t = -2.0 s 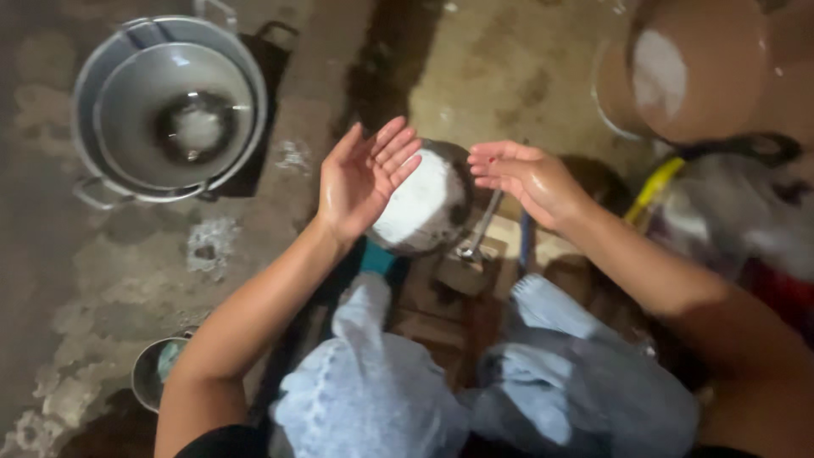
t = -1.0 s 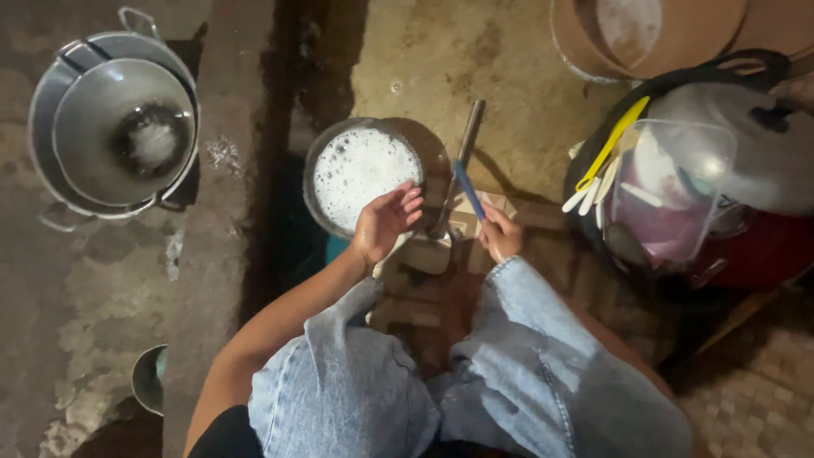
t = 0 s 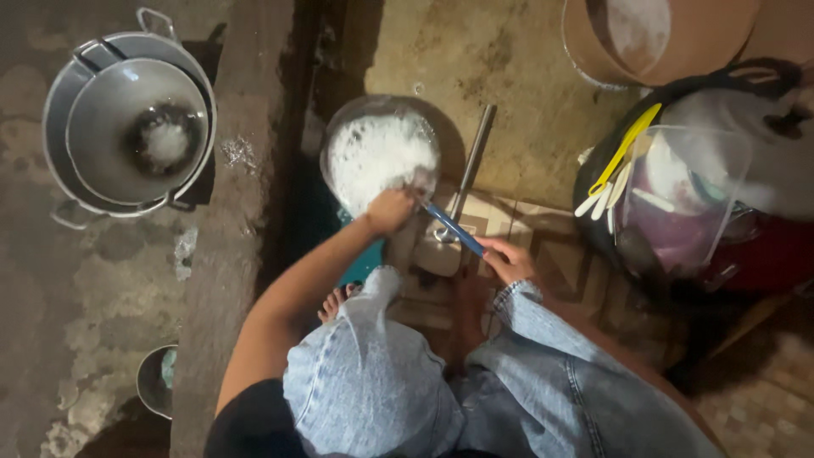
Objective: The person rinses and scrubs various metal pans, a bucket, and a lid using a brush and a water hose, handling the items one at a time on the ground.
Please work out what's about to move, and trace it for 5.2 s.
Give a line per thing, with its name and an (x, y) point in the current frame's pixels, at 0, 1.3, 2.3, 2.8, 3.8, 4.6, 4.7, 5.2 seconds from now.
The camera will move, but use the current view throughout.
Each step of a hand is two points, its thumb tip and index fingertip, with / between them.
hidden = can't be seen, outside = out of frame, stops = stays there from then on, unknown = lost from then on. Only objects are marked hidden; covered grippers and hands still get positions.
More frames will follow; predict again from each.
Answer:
dark round stone mortar bowl: (380, 155) (401, 152) (379, 147) (383, 124) (398, 121) (388, 114) (387, 116) (397, 121)
blue water hose: (454, 229) (406, 194) (442, 211) (446, 199) (453, 158) (429, 188) (435, 189) (463, 137)
left hand: (400, 218)/(407, 198) (380, 156)/(365, 119) (385, 205)/(390, 173) (402, 178)/(402, 152) (392, 115)/(380, 112) (370, 99)/(359, 61) (359, 96)/(353, 67) (360, 97)/(364, 79)
right hand: (484, 254)/(478, 243) (435, 224)/(427, 202) (469, 236)/(461, 223) (477, 230)/(467, 206) (483, 201)/(476, 171) (461, 218)/(451, 194) (466, 216)/(457, 193) (488, 177)/(482, 149)

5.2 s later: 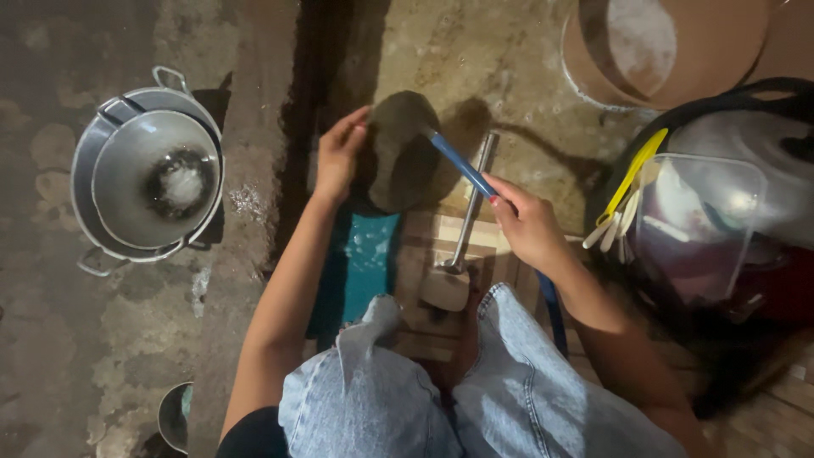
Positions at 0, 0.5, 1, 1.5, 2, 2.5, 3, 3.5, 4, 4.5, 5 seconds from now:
dark round stone mortar bowl: (399, 150) (423, 146) (433, 155) (435, 176) (429, 151) (442, 153) (442, 171) (427, 187) (420, 212) (386, 229) (169, 157)
blue water hose: (463, 165) (454, 190) (481, 167) (473, 200) (469, 218) (509, 225) (517, 199) (495, 253) hidden hidden hidden
left hand: (363, 127)/(367, 109) (429, 165)/(431, 100) (444, 161)/(419, 124) (441, 175)/(434, 158) (424, 199)/(437, 182) (426, 206)/(451, 192) (418, 215)/(447, 200) (411, 238)/(434, 222) (395, 269)/(419, 247) (330, 306)/(333, 286) (174, 274)/(118, 261)
right hand: (493, 201)/(485, 174) (491, 227)/(480, 194) (510, 213)/(502, 174) (507, 241)/(492, 203) (511, 264)/(494, 219) (540, 270)/(525, 229) (525, 238)/(530, 212) (491, 227)/(494, 230) (482, 229)/(465, 236) (454, 237)/(443, 245) (218, 159)/(207, 118)

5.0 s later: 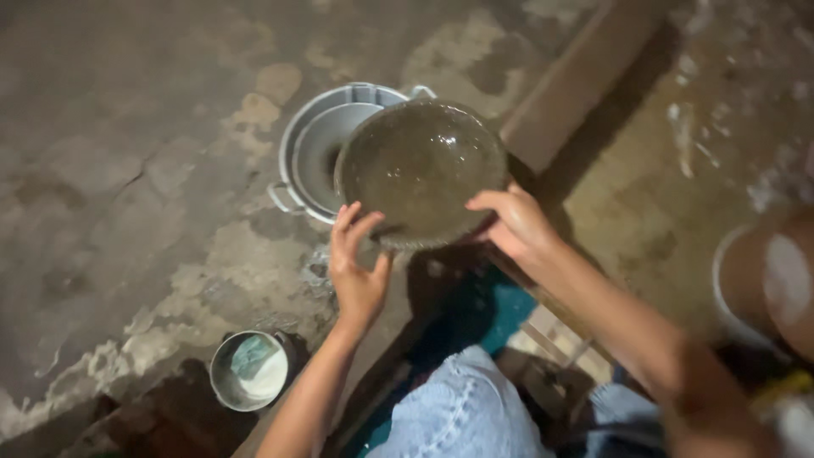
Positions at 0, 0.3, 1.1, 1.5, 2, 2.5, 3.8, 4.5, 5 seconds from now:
dark round stone mortar bowl: (421, 173) (376, 148) (374, 165) (372, 173) (366, 171) (364, 146) stops
blue water hose: hidden hidden hidden hidden hidden hidden (599, 336) (637, 320) (640, 319)
metal spatula: (608, 317) (608, 317) (608, 317) (608, 317) (608, 317) (608, 317) (578, 325) (591, 234) (603, 219)
left hand: (392, 253)/(382, 223) (294, 227)/(317, 204) (306, 224)/(333, 203) (312, 230)/(340, 212) (313, 226)/(342, 210) (335, 216)/(366, 202) (558, 350)/(541, 334) (588, 263)/(591, 261) (604, 265)/(602, 236)
right hand: (475, 203)/(477, 173) (403, 169)/(409, 146) (384, 186)/(394, 170) (386, 199)/(401, 190) (387, 198)/(390, 194) (401, 191)/(393, 188) (583, 348)/(608, 335) (639, 357)/(646, 337) (642, 355)/(650, 335)

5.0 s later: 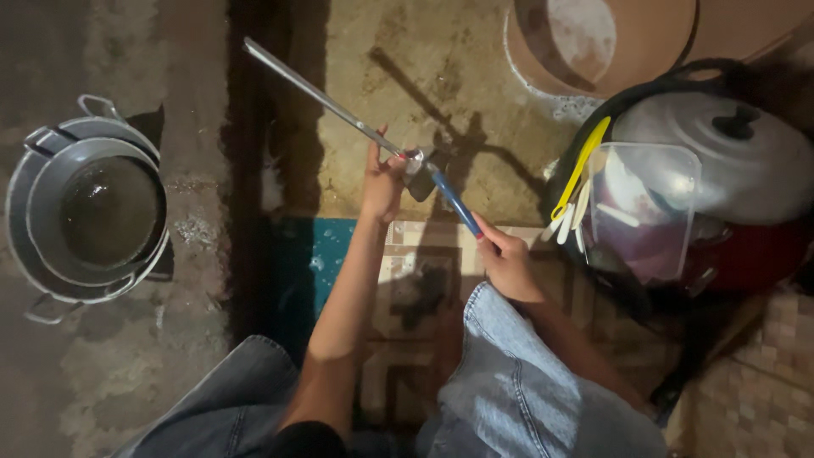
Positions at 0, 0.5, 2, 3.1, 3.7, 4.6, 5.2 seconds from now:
blue water hose: (455, 202) (481, 183) (466, 188) (479, 192) (495, 194) (500, 183) (493, 187)
metal spatula: (356, 123) (372, 118) (400, 125) (396, 103) (414, 134) (407, 152) (405, 143)
left hand: (402, 161)/(383, 130) (402, 140)/(389, 114) (407, 141)/(409, 131) (408, 127)/(405, 105) (433, 170)/(420, 133) (396, 132)/(422, 131) (395, 126)/(427, 125)
right hand: (478, 238)/(474, 212) (493, 225)/(490, 197) (493, 239)/(479, 200) (499, 240)/(490, 207) (515, 249)/(505, 208) (514, 241)/(503, 198) (504, 243)/(491, 198)

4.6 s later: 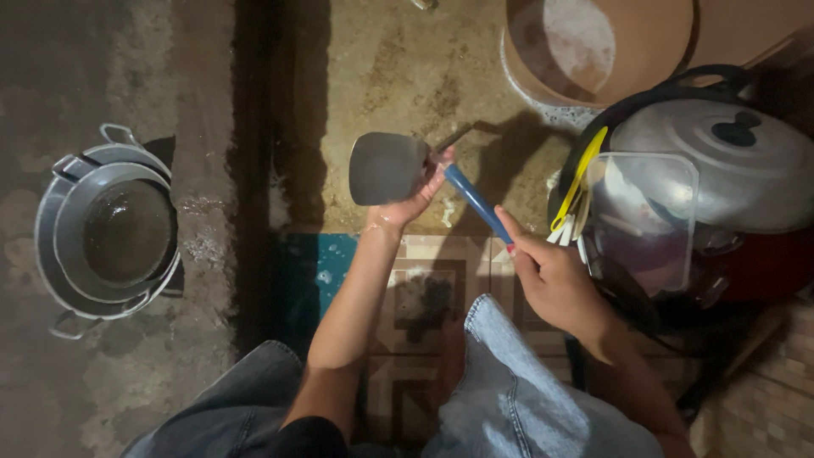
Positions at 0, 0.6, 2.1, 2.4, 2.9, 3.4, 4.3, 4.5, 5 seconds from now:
blue water hose: (478, 204) (471, 207) (568, 210) (721, 247) (705, 272) (677, 244) (720, 372) (720, 372) hidden
metal spatula: (410, 165) (408, 158) (474, 123) (569, 152) (552, 194) (573, 207) (588, 211) (581, 221) (515, 266)
left hand: (398, 147)/(424, 144) (397, 141)/(429, 138) (478, 171)/(477, 166) (530, 188)/(523, 187) (537, 205)/(537, 200) (543, 217)/(541, 206) (540, 223)/(535, 212) (530, 223)/(527, 215) (439, 216)/(439, 193)
right hand: (515, 252)/(501, 209) (504, 255)/(489, 210) (543, 256)/(544, 207) (614, 274)/(623, 226) (621, 266)/(632, 239) (595, 241)/(606, 218) (622, 233)/(616, 207) (597, 237)/(584, 204) (533, 239)/(495, 232)

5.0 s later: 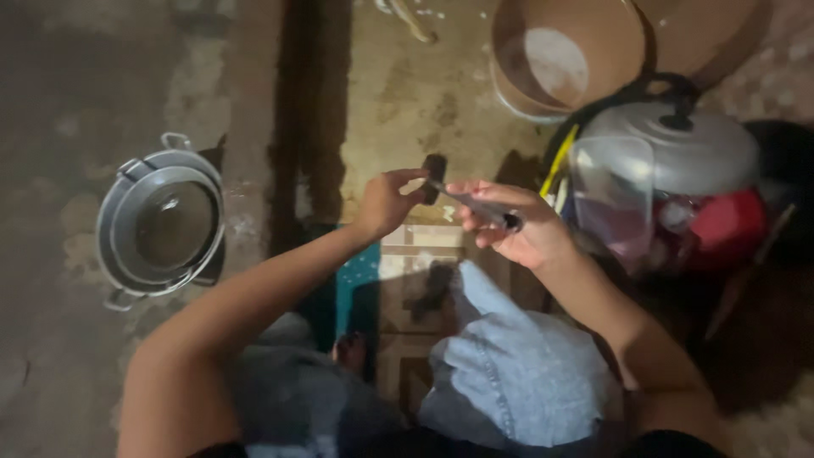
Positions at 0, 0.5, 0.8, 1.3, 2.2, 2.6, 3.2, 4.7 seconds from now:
metal spatula: (468, 201) (350, 195) (282, 184) (164, 233) (183, 255) (176, 260) (169, 242) (169, 242)
left hand: (425, 194)/(425, 178) (270, 234)/(303, 231) (198, 260)/(233, 244) (111, 336)/(125, 302) (121, 357)/(128, 319) (128, 351)/(133, 315) (142, 322)/(159, 286) (424, 142)/(467, 136)
right hand: (488, 191)/(460, 189) (347, 230)/(335, 215) (272, 256)/(258, 212) (172, 274)/(165, 244) (190, 294)/(187, 273) (203, 288)/(193, 289) (230, 256)/(221, 267) (520, 129)/(510, 130)

